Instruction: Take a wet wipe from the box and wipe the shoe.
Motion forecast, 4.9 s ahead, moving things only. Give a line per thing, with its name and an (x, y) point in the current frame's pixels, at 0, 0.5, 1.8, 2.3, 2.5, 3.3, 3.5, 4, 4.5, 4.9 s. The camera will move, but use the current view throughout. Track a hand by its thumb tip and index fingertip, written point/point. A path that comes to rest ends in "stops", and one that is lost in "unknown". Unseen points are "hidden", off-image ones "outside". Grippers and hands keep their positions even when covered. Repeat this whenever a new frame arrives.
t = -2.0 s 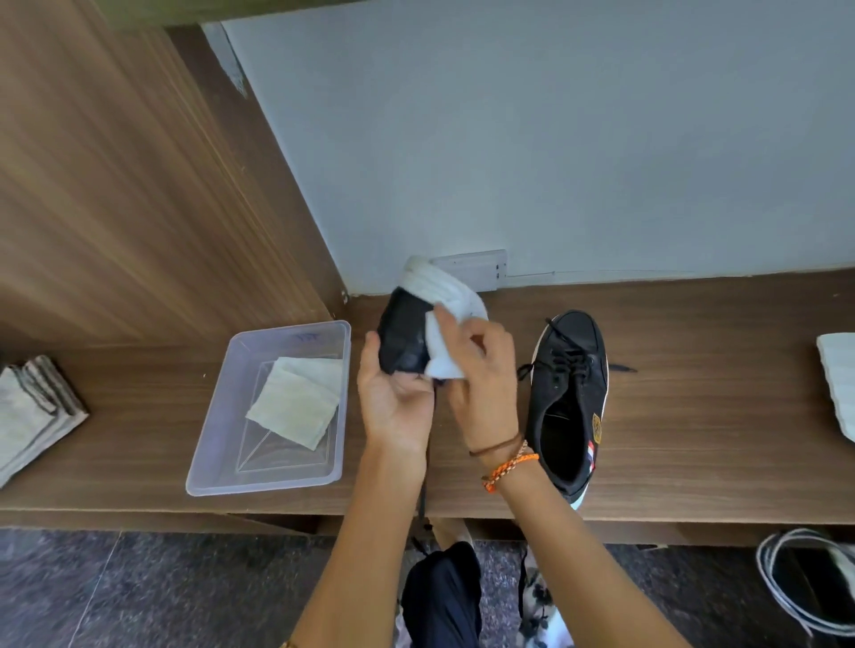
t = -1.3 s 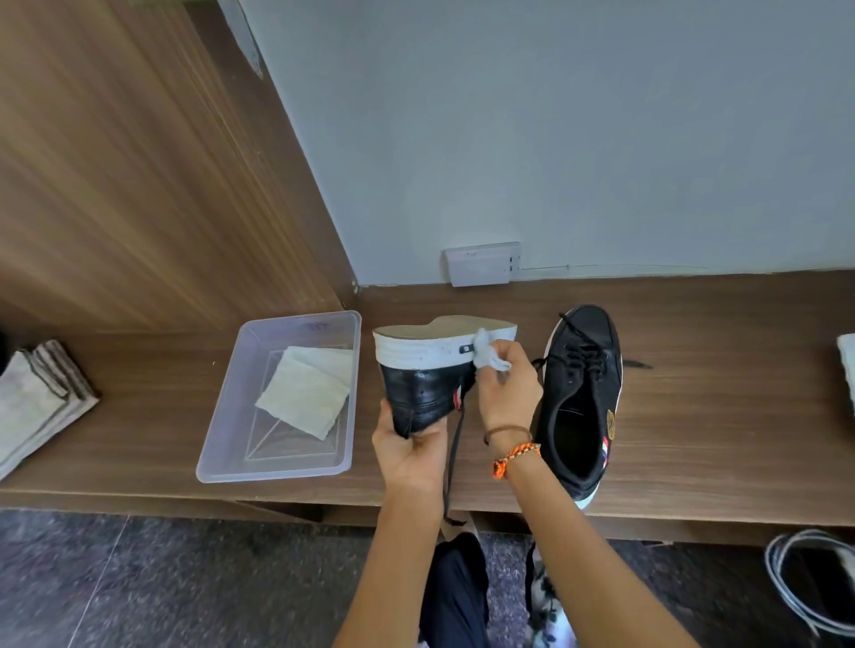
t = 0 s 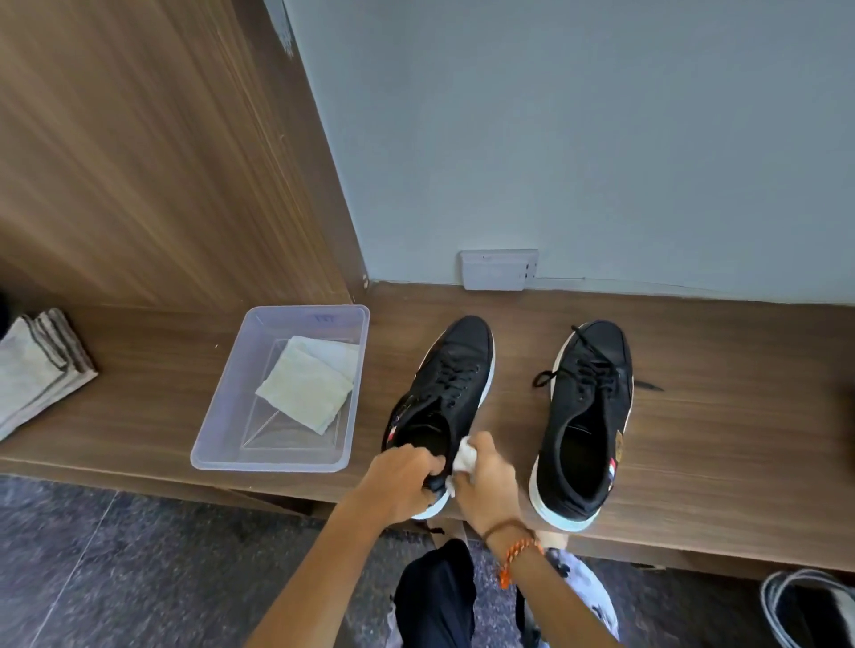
black sneaker with white sole: (445, 401) (439, 393) (458, 423) (458, 425) (458, 422) (447, 404) (429, 398) (429, 396) (431, 393) (440, 399)
white wet wipe: (464, 458) (446, 390) (436, 400) (414, 399) (395, 407) (497, 387) (469, 420) (427, 531) (564, 479) (684, 483)
left hand: (431, 481)/(437, 465) (437, 410)/(443, 405) (387, 397)/(443, 396) (378, 402)/(439, 394) (367, 398)/(425, 385) (383, 401)/(432, 396) (379, 400)/(414, 392) (372, 397)/(417, 395) (447, 450)/(435, 423) (578, 437)/(571, 414)
right hand: (462, 469)/(460, 451) (460, 392)/(445, 383) (446, 384)/(417, 388) (433, 379)/(421, 384) (425, 371)/(427, 368) (498, 395)/(497, 383) (467, 438)/(456, 436) (425, 537)/(426, 548) (536, 470)/(547, 466) (667, 472)/(671, 471)

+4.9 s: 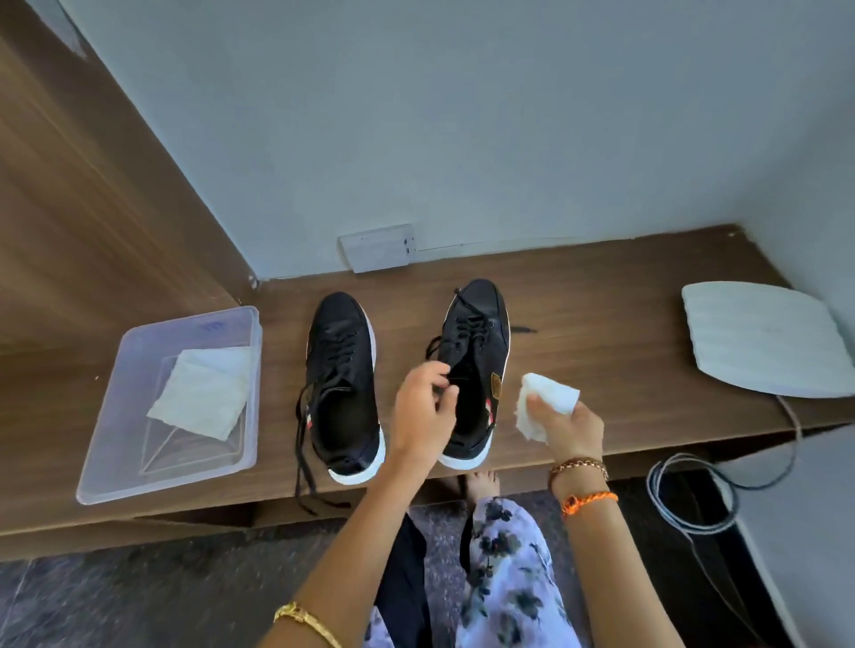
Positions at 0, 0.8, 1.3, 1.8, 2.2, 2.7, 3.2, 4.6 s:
black sneaker with white sole: (474, 363) (463, 348) (451, 347) (444, 350) (441, 357) (434, 352) (433, 354) (432, 366)
white wet wipe: (544, 404) (468, 383) (455, 372) (450, 389) (466, 367) (476, 344) (453, 330) (457, 384)
left hand: (449, 385)/(444, 366) (460, 375)/(468, 364) (432, 357)/(454, 376) (420, 359)/(438, 375) (426, 355)/(446, 376) (434, 369)/(441, 363) (432, 371)/(441, 363) (424, 373)/(431, 388)
right hand: (527, 397)/(536, 396) (486, 402)/(467, 375) (467, 379)/(452, 369) (464, 391)/(448, 380) (466, 368)/(465, 361) (476, 348)/(475, 348) (467, 338)/(453, 319) (456, 386)/(454, 385)

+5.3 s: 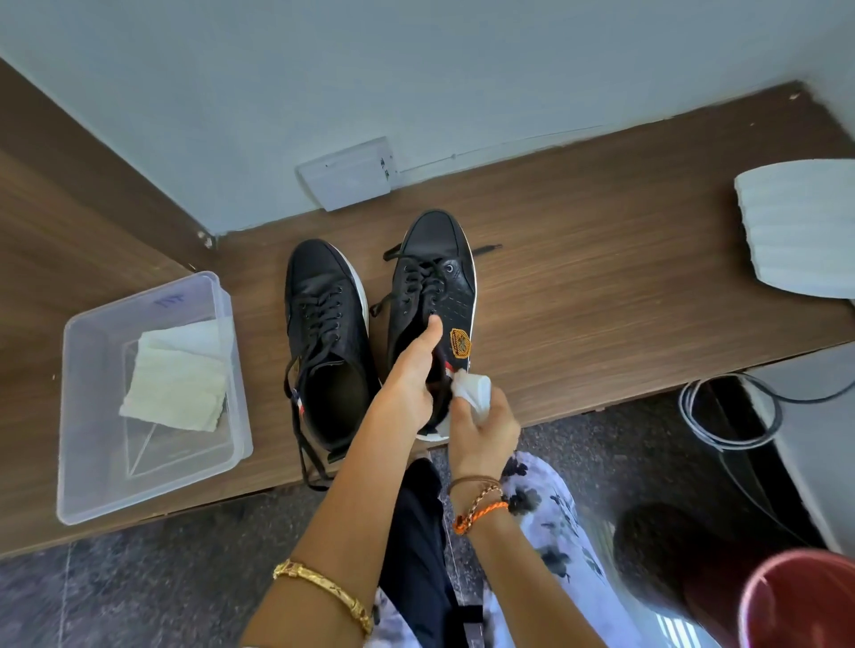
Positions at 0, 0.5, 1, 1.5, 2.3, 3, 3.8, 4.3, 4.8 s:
white wet wipe: (472, 393) (451, 331) (457, 293) (435, 294) (442, 225) (398, 296) (415, 253) (434, 230) (411, 323)
left hand: (443, 320)/(452, 344) (446, 332)/(471, 344) (436, 320)/(467, 321) (432, 328)/(450, 336) (441, 312)/(450, 324) (441, 312)/(435, 320) (451, 313)/(459, 334) (457, 314)/(465, 339) (459, 319)/(469, 330)
right hand: (464, 397)/(458, 393) (458, 335)/(451, 318) (465, 296)/(452, 283) (449, 299)/(434, 294) (457, 226)/(442, 223) (409, 276)/(384, 286) (409, 250)/(422, 242) (421, 244)/(437, 224) (417, 310)/(434, 315)

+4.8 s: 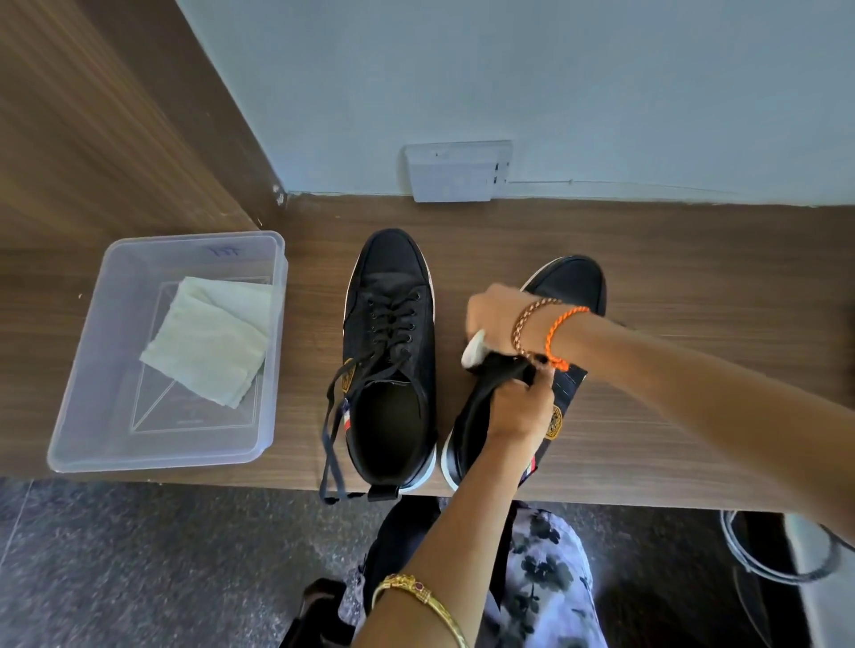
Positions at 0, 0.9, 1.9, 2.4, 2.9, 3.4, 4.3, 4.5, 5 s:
black sneaker with white sole: (528, 363) (529, 363) (540, 379) (550, 383) (560, 388) (526, 345) (560, 357) (549, 347) (530, 335)
white wet wipe: (474, 350) (509, 336) (493, 348) (493, 361) (494, 376) (638, 351) (616, 444) (624, 429) (633, 442)
right hand: (485, 337)/(503, 349) (536, 328)/(496, 341) (489, 338)/(487, 313) unknown

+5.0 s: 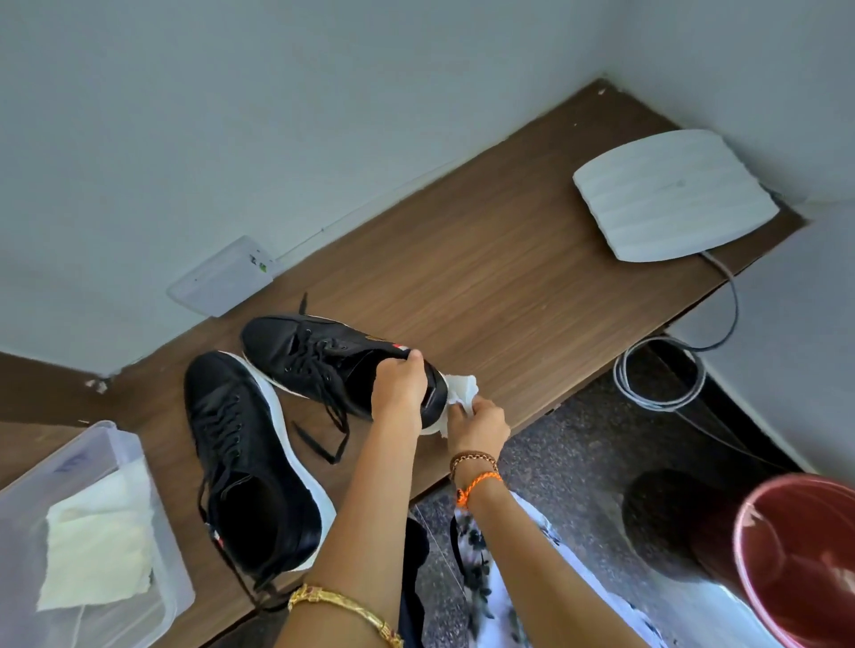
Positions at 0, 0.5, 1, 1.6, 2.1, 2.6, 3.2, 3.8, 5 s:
black sneaker with white sole: (341, 367) (333, 351) (359, 361) (359, 351) (360, 353) (355, 353) (356, 386) (334, 426) (347, 422)
white wet wipe: (458, 394) (459, 359) (493, 351) (471, 344) (455, 376) (463, 361) (487, 362) (391, 431) (508, 368)
left hand: (412, 351)/(407, 364) (435, 350)/(417, 360) (455, 332)/(436, 358) (439, 327)/(429, 348) (436, 334)/(428, 354) (438, 329)/(445, 343) (406, 411)/(411, 422) (376, 452)/(384, 464) (342, 414)/(379, 425)
right hand: (450, 402)/(451, 419) (446, 365)/(439, 374) (484, 358)/(475, 362) (464, 350)/(461, 347) (436, 366)/(442, 363) (452, 356)/(457, 349) (485, 371)/(481, 380) (399, 436)/(412, 448) (517, 367)/(520, 368)

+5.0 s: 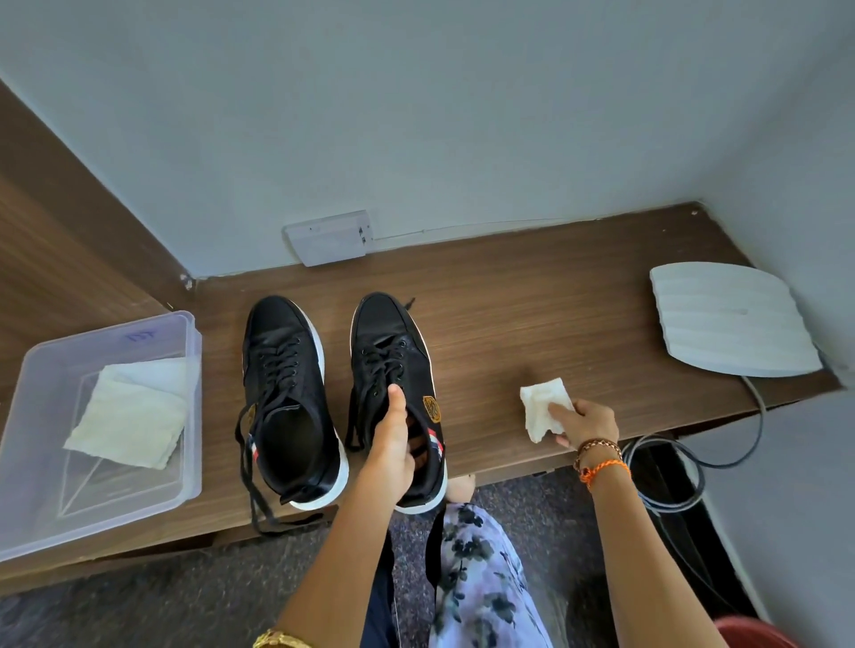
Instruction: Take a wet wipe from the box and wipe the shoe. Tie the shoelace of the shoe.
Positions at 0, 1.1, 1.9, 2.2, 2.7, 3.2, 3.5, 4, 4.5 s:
black sneaker with white sole: (397, 394) (392, 408) (394, 398) (392, 399) (394, 403) (393, 403) (393, 393) (412, 383) (415, 378)
left hand: (401, 384)/(417, 409) (393, 431)/(393, 419) (379, 383)/(360, 369) (368, 378)/(357, 396) (366, 394)/(358, 408) (378, 356)/(389, 373) (360, 346)/(377, 367) (388, 352)/(367, 382) (386, 351)/(389, 367)
right hand: (553, 408)/(553, 411) (479, 405)/(496, 373) (395, 363)/(383, 337) (417, 359)/(404, 350) (509, 341)/(495, 351) (383, 394)/(408, 380) (407, 391)/(417, 368) (435, 354)/(433, 358) (452, 340)/(449, 337)

